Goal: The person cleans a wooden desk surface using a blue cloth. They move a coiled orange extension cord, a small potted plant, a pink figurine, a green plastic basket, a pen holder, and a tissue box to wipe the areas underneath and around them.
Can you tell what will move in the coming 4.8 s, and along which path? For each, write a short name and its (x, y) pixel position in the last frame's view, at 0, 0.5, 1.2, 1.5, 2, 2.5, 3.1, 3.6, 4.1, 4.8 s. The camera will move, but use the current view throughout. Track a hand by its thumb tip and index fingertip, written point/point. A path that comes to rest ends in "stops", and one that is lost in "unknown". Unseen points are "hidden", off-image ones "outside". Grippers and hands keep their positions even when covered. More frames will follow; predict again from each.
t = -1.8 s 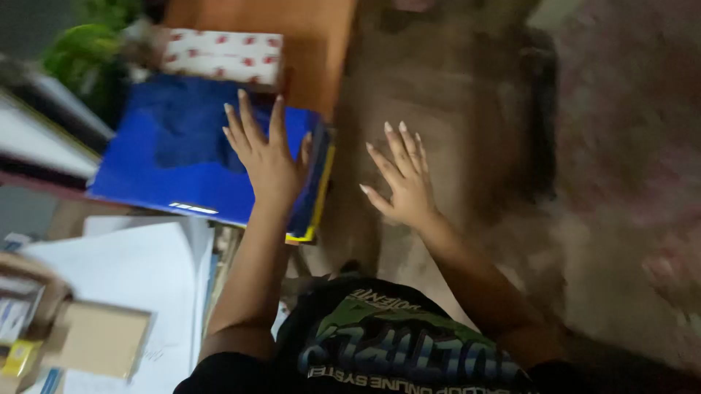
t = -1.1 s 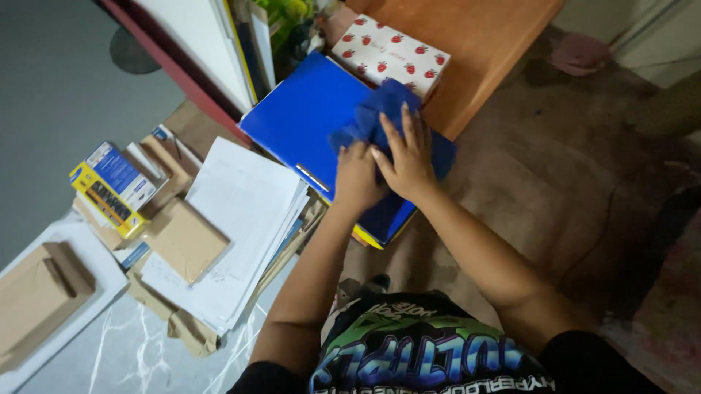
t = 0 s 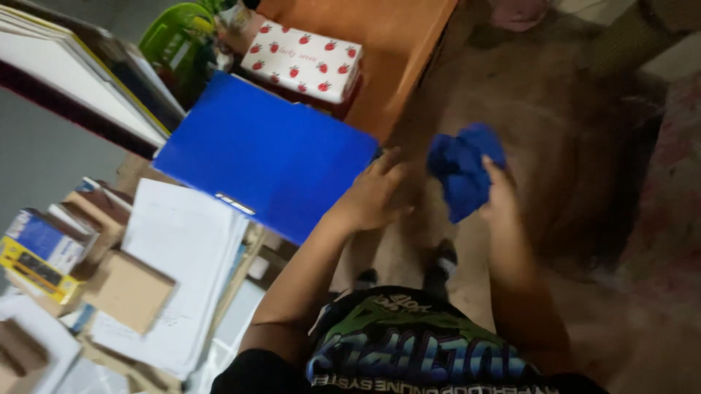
blue cloth: (464, 170) (611, 85) outside outside outside outside outside outside outside outside
coiled orange extension cord: hidden hidden outside outside outside outside outside outside (393, 15) (389, 27)
left hand: (407, 211)/(411, 166) (517, 127)/(509, 78) (429, 3)/outside outside outside outside outside outside (436, 13)/(413, 13) (443, 18)/outside
right hand: (480, 147)/(483, 151) (640, 68)/(614, 62) outside outside outside outside outside outside outside outside

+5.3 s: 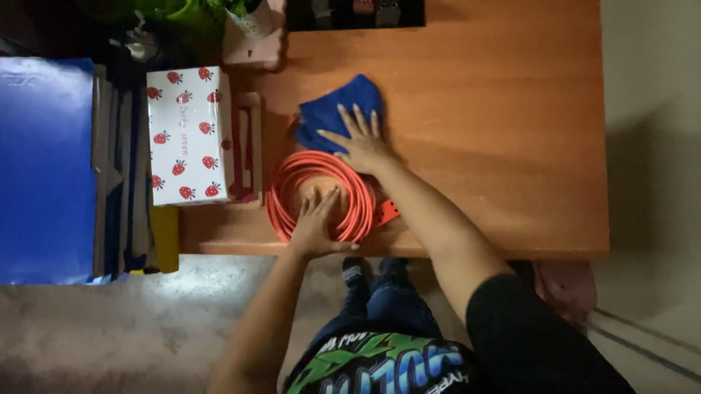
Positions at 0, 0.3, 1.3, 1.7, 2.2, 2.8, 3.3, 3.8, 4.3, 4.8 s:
blue cloth: (338, 115) (342, 74) (498, 59) (524, 0) (576, 95) (468, 212) (389, 215) (367, 163) (386, 209) (310, 205)
coiled orange extension cord: (321, 200) (320, 196) (376, 142) (379, 137) (376, 143) (358, 183) (350, 200) (358, 208) (355, 200) (361, 198)
left hand: (357, 254)/(340, 189) (358, 236)/(333, 186) (436, 174)/(392, 121) (438, 170)/(394, 119) (437, 182)/(396, 125) (367, 239)/(363, 218) (364, 258)/(358, 237) (362, 261)/(361, 239) (358, 253)/(354, 235) (364, 253)/(353, 234)
right hand: (337, 154)/(324, 133) (331, 108)/(328, 85) (472, 91)/(475, 64) (491, 17)/outside (548, 120)/(560, 96) (473, 212)/(482, 206) (371, 226)/(373, 209) (354, 175)/(337, 160) (393, 204)/(394, 185) (314, 220)/(299, 203)

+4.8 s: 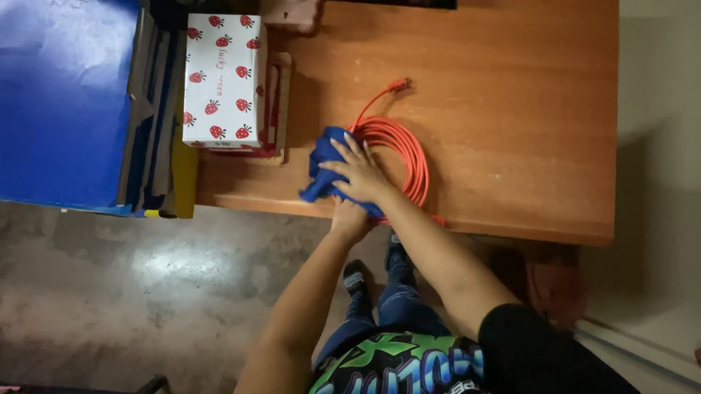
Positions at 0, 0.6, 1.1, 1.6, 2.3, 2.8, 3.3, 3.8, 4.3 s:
blue cloth: (334, 166) (365, 109) (340, 168) (349, 197) (425, 183) (428, 194) (484, 219) (469, 175) (435, 152)
coiled orange extension cord: (383, 166) (373, 179) (381, 169) (380, 173) (379, 169) (377, 171) (393, 159) (409, 200) (399, 207)
left hand: (381, 222)/(371, 203) (376, 220)/(383, 190) (374, 217)/(369, 201) (320, 188)/(316, 172) (366, 196)/(350, 163) (383, 235)/(392, 188) (410, 201)/(403, 165) (416, 231)/(419, 204) (398, 234)/(394, 216)
right hand: (336, 182)/(324, 163) (366, 98)/(376, 90) (337, 189)/(330, 176) (334, 210)/(338, 190) (423, 195)/(431, 175) (437, 202)/(451, 190) (504, 206)/(486, 189) (441, 185)/(466, 164) (440, 130)/(433, 130)

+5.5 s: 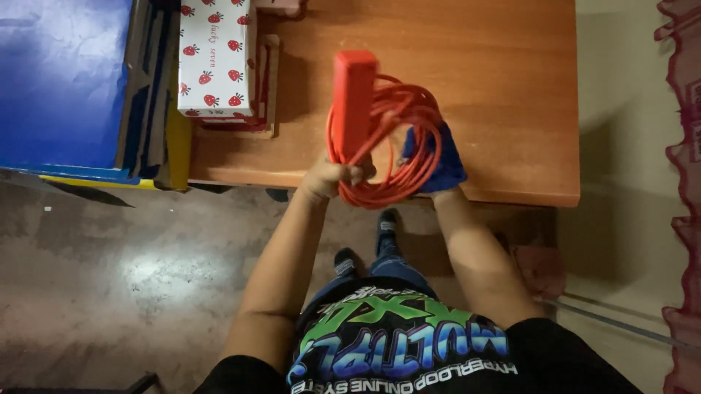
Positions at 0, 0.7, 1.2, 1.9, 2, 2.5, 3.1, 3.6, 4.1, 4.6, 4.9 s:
blue cloth: (438, 159) (452, 143) (379, 180) (407, 188) (402, 193) (449, 150) (548, 91) (581, 38) (567, 32) (558, 69) (474, 61)
coiled orange extension cord: (384, 140) (371, 147) (371, 152) (369, 160) (369, 160) (392, 154) (495, 83) (534, 24) (529, 15) (542, 14) (542, 14)
left hand: (362, 173)/(364, 148) (349, 147)/(336, 147) (347, 148)/(323, 153) (343, 158)/(314, 157) (345, 163)/(313, 155) (366, 161)/(346, 153) (459, 94)/(453, 91) (508, 30)/(488, 16) (508, 9)/(479, 10) (415, 49)/(413, 27) (365, 107)/(355, 84)
right hand: (419, 131)/(423, 120) (459, 118)/(459, 117) (355, 204)/(359, 181) (387, 202)/(399, 185) (384, 207)/(397, 186) (455, 127)/(454, 141) (536, 75)/(533, 83) (580, 22)/outside (562, 23)/(580, 13) (541, 79)/(579, 48) (443, 66)/(466, 44)

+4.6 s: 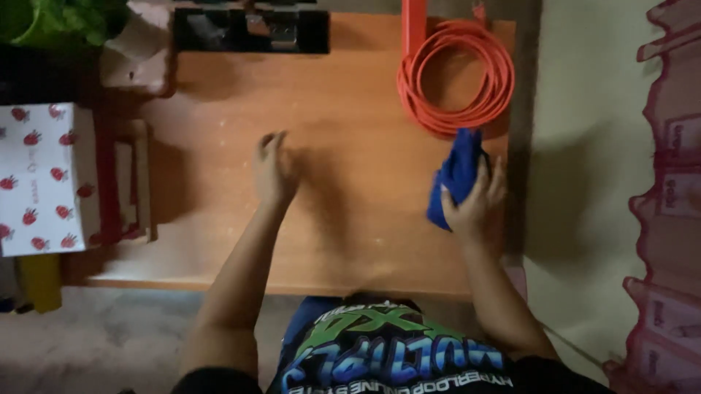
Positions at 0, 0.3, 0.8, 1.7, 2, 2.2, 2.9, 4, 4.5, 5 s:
blue cloth: (458, 178) (366, 160) (256, 267) (242, 226) (168, 266) (237, 265) (339, 124) (369, 133) (240, 151) (258, 119)
small green plant in white pot: (99, 22) (99, 22) (99, 22) (99, 22) (99, 22) (99, 22) (99, 22) (99, 22) (99, 22) (85, 9)
left hand: (289, 157)/(284, 134) (233, 229)/(212, 212) (194, 253)/(174, 234) (156, 283)/(121, 272) (160, 279)/(123, 268) (176, 272)/(151, 257) (252, 229)/(204, 194) (257, 229)/(204, 190) (188, 89)/(135, 77) (158, 23)/(96, 35)
right hand: (441, 186)/(480, 159) (332, 165)/(355, 142) (236, 275)/(240, 247) (210, 246)/(223, 207) (161, 284)/(149, 265) (225, 271)/(213, 259) (315, 139)/(333, 109) (363, 146)/(360, 122) (228, 178)/(210, 139) (253, 136)/(238, 105)

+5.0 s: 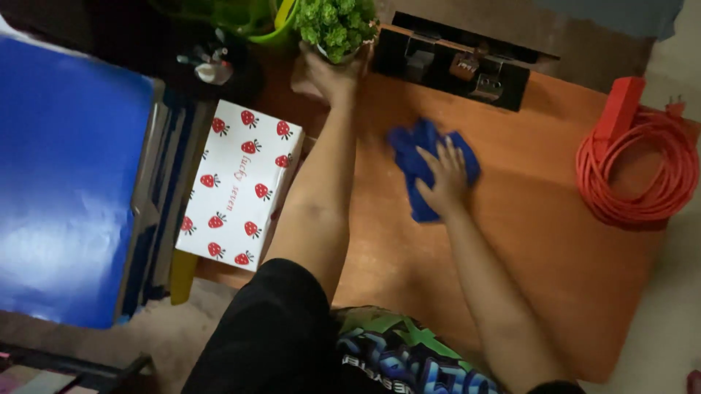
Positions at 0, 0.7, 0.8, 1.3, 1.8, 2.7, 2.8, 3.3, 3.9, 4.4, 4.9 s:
blue cloth: (434, 166) (531, 233) (558, 254) (582, 305) (622, 293) (545, 273) (540, 269) (464, 243) (447, 258) (493, 281) (519, 278)
small green plant in white pot: (335, 28) (386, 121) (419, 158) (559, 219) (608, 231) (584, 262) (575, 255) (499, 212) (460, 231) (502, 255) (582, 251)
left hand: (367, 46)/(305, 40) (401, 146)/(376, 129) (430, 177)/(412, 164) (554, 243)/(547, 216) (604, 259)/(601, 223) (548, 295)/(562, 245) (550, 294)/(556, 255) (505, 260)/(485, 206) (448, 273)/(443, 211) (474, 293)/(483, 230) (574, 292)/(563, 247)
right hand: (418, 179)/(419, 148) (509, 228)/(534, 218) (537, 251)/(564, 243) (537, 294)/(592, 293) (627, 287)/(639, 292) (611, 236)/(594, 232) (592, 228)/(576, 223) (480, 229)/(468, 213) (485, 221)/(473, 223) (518, 239)/(503, 233) (550, 259)/(532, 248)

